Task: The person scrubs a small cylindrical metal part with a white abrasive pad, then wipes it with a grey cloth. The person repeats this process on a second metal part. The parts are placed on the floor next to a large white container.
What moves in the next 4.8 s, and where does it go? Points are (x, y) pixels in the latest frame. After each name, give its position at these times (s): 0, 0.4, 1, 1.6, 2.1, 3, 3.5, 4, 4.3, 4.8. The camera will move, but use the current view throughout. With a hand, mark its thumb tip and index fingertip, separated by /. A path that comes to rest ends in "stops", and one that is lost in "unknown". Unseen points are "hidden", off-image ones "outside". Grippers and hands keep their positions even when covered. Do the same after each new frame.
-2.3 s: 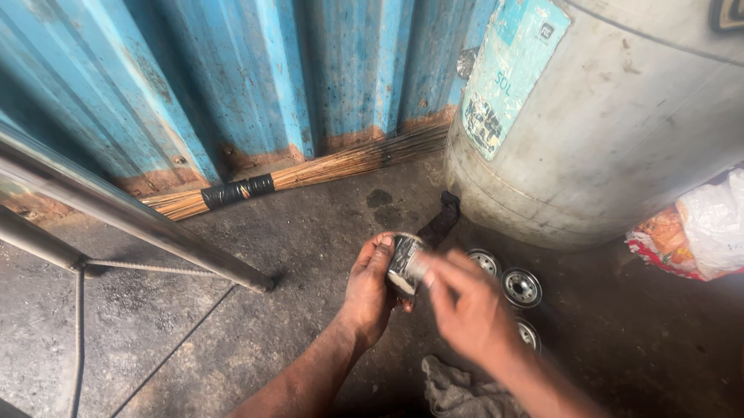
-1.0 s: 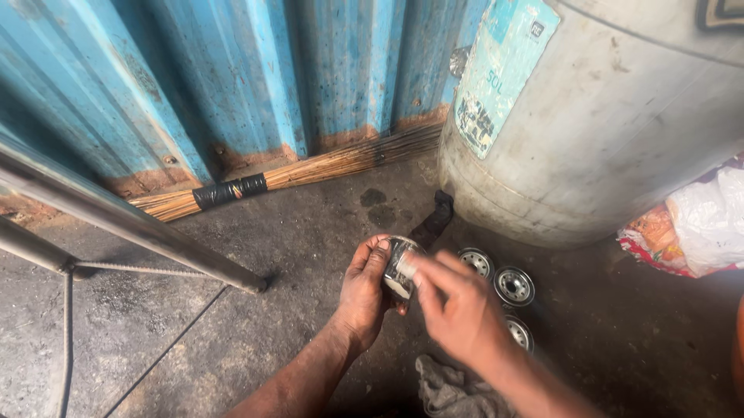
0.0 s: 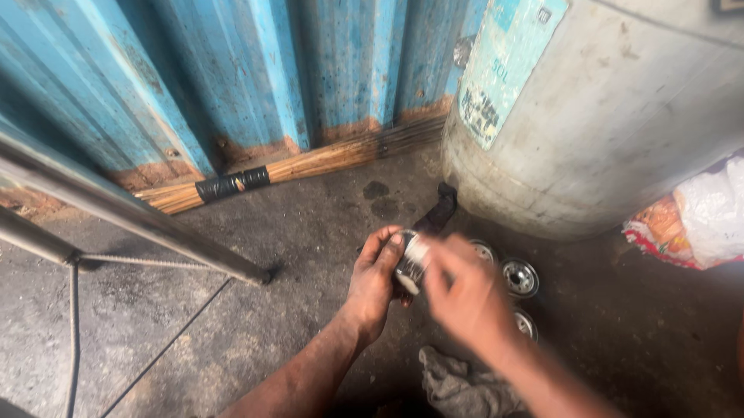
flat metal scraper blade: (417, 252) (413, 270) (442, 237) (415, 254) (425, 246) (416, 257) (428, 247) (433, 244) (428, 253) (421, 255)
left hand: (396, 239)/(405, 235) (393, 246)/(400, 240) (399, 237)/(413, 234) (392, 246)/(402, 233) (388, 247)/(401, 236) (376, 242)/(406, 254) (385, 248)/(400, 237) (386, 250)/(400, 236) stops
right hand: (430, 259)/(422, 238) (429, 268)/(420, 249) (446, 250)/(443, 226) (430, 258)/(425, 235) (434, 257)/(426, 233) (434, 260)/(425, 234) (435, 256)/(428, 236) (442, 263)/(430, 241) stops

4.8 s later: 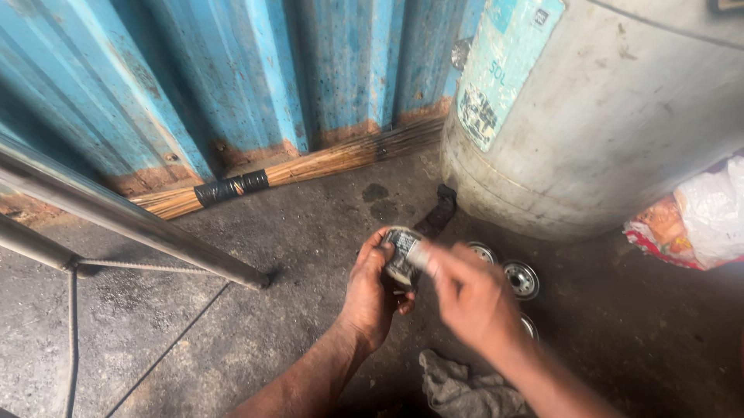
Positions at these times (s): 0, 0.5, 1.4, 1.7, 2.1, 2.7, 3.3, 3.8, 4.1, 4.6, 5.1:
black cylindrical oil filter: (402, 258) (401, 254) (408, 252) (407, 252) (407, 253) (407, 252) (412, 260) (401, 248) (390, 227) (395, 252) (393, 246)
flat metal scraper blade: (420, 255) (428, 244) (409, 271) (423, 257) (432, 251) (425, 259) (429, 247) (425, 262) (429, 277) (434, 301) (434, 301)
grey cloth rag: (468, 389) (468, 389) (468, 389) (468, 389) (468, 389) (468, 389) (468, 389) (468, 389) (443, 386) (477, 361) (468, 320)
left hand: (387, 245)/(396, 230) (385, 247)/(396, 232) (392, 243)/(396, 226) (396, 244)/(399, 224) (393, 245)/(395, 226) (392, 242)/(395, 223) (409, 252)/(406, 229) (392, 241)/(384, 219) (373, 221)/(374, 211) (396, 252)/(381, 214) (391, 248)/(381, 225)
right hand: (438, 262)/(429, 238) (437, 260)/(429, 236) (420, 271)/(412, 253) (433, 264)/(426, 245) (446, 264)/(434, 247) (440, 260)/(431, 244) (440, 259)/(438, 242) (435, 275)/(431, 260) (445, 378)/(440, 341) (469, 320)/(465, 321) (482, 249)/(485, 261)

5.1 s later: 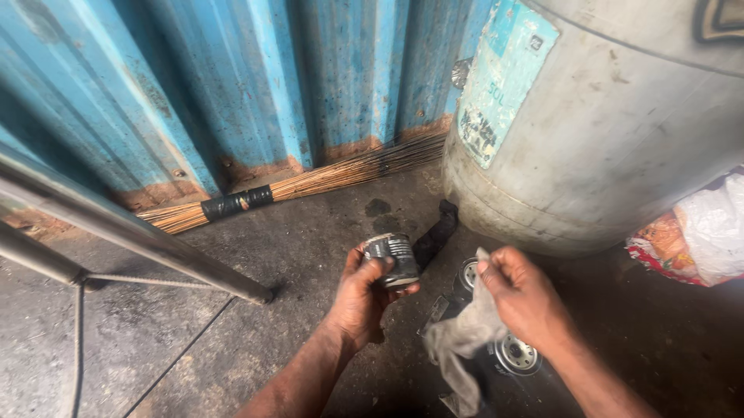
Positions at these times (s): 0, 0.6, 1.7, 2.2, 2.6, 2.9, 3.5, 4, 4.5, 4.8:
black cylindrical oil filter: (392, 261) (400, 273) (410, 274) (437, 287) (424, 281) (417, 279) (401, 272) (385, 259) (376, 255) (374, 249)
grey cloth rag: (465, 337) (417, 330) (426, 285) (463, 363) (419, 283) (418, 286) (409, 375) (404, 414) (438, 387) (429, 373)
left hand: (390, 264)/(381, 241) (419, 275)/(404, 245) (414, 251)/(418, 255) (427, 270)/(426, 254) (400, 261)/(420, 264) (389, 253)/(423, 264) (362, 231)/(402, 270) (347, 224)/(386, 260) (338, 224)/(375, 257) (335, 222)/(366, 248)
right hand: (480, 265)/(483, 277) (434, 285)/(431, 272) (421, 293)/(433, 245) (469, 272)/(440, 289) (432, 308)/(428, 244) (435, 288)/(428, 250) (456, 402)/(445, 384) outside/(426, 408) (434, 358)/(448, 364) (404, 309)/(412, 325)

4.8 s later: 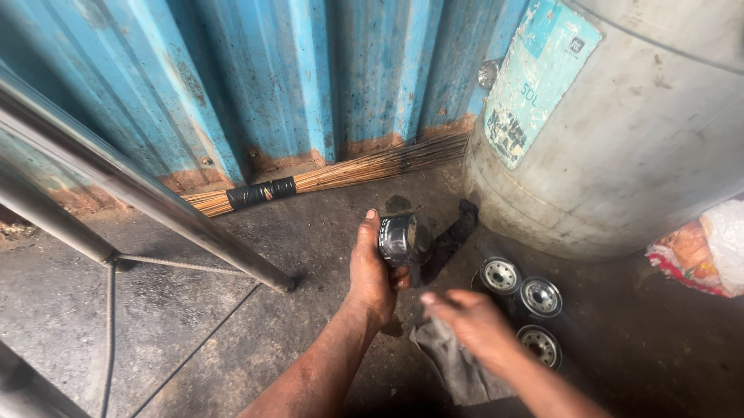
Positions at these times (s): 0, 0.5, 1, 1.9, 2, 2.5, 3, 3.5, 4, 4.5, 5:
black cylindrical oil filter: (402, 239) (401, 238) (423, 260) (424, 260) (418, 253) (430, 270) (411, 251) (407, 242) (431, 257) (413, 263) (408, 254)
grey cloth rag: (456, 362) (435, 344) (447, 298) (439, 308) (438, 309) (436, 319) (426, 308) (426, 313) (431, 304) (421, 327) (418, 324)
left hand: (365, 210)/(395, 238) (364, 210)/(398, 236) (393, 224)/(423, 254) (394, 225)/(425, 258) (391, 221)/(426, 255) (406, 228)/(427, 264) (384, 218)/(422, 253) (383, 214)/(413, 238) (406, 223)/(433, 260) (386, 229)/(410, 265) (380, 219)/(408, 255)
right hand: (426, 301)/(432, 318) (443, 345)/(412, 319) (468, 297)/(438, 252) (456, 298)/(429, 263) (454, 303)/(427, 271) (453, 306)/(428, 270) (451, 316)/(417, 272) (457, 319)/(417, 275) (456, 315)/(418, 269) (455, 321)/(419, 269) (453, 328)/(421, 271)

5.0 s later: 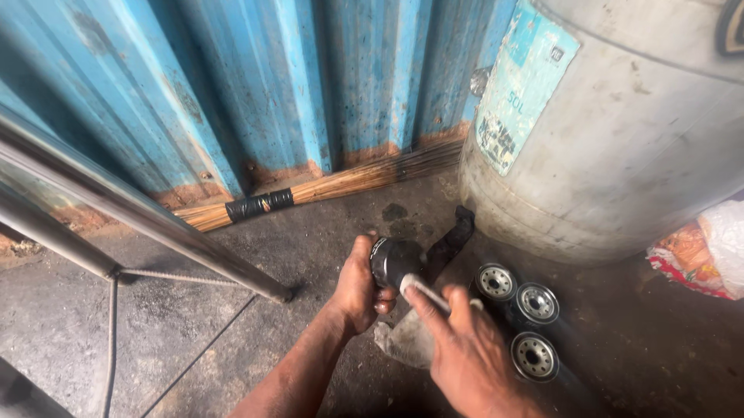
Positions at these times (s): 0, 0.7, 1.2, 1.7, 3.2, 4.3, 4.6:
black cylindrical oil filter: (398, 264) (399, 270) (404, 276) (416, 283) (407, 268) hidden hidden
grey cloth rag: (408, 333) (409, 335) (410, 331) (421, 327) (466, 297) (428, 299) (452, 349)
left hand: (369, 230)/(398, 264) (371, 241)/(403, 271) (378, 247)/(407, 273) (384, 246)/(411, 278) (369, 236)/(396, 260) (408, 263)/(442, 297) (462, 287)/(443, 260)
right hand: (443, 337)/(410, 280) (441, 339)/(412, 268) (446, 339)/(420, 268) (449, 329)/(427, 261) (515, 243)/(484, 237) (439, 295)/(441, 257) (479, 273)/(449, 278)

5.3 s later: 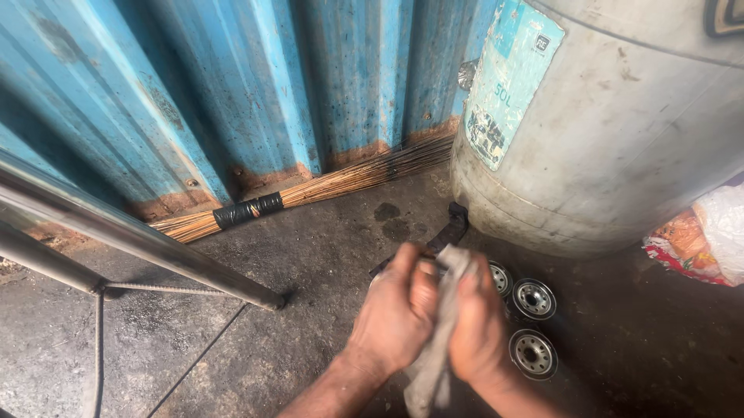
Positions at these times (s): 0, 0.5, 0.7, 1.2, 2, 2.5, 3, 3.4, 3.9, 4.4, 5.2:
black cylindrical oil filter: hidden (429, 280) hidden hidden hidden hidden (423, 259) (462, 289) (444, 272) (399, 253) (400, 273)
grey cloth rag: (441, 325) (531, 306) (420, 313) (480, 338) (427, 317) (449, 362) (443, 298) (488, 314) (457, 321) (403, 329) (431, 328)
left hand: (431, 269)/(421, 263) (404, 260)/(413, 241) (403, 254)/(421, 260) (444, 269)/(433, 247) (434, 275)/(436, 265) (459, 295)/(444, 265) (397, 257)/(396, 228) (404, 255)/(443, 283) (404, 259)/(427, 250) (354, 239)/(383, 235) (373, 260)/(410, 273)
right hand: (470, 271)/(452, 261) (438, 277)/(443, 247) (421, 319)/(428, 262) (445, 291)/(450, 262) (435, 282)/(446, 253) (459, 280)/(434, 281) (430, 317)/(432, 303) (553, 234)/(464, 213) (535, 274)/(457, 254) (464, 302)/(441, 253) (429, 295)/(461, 249)

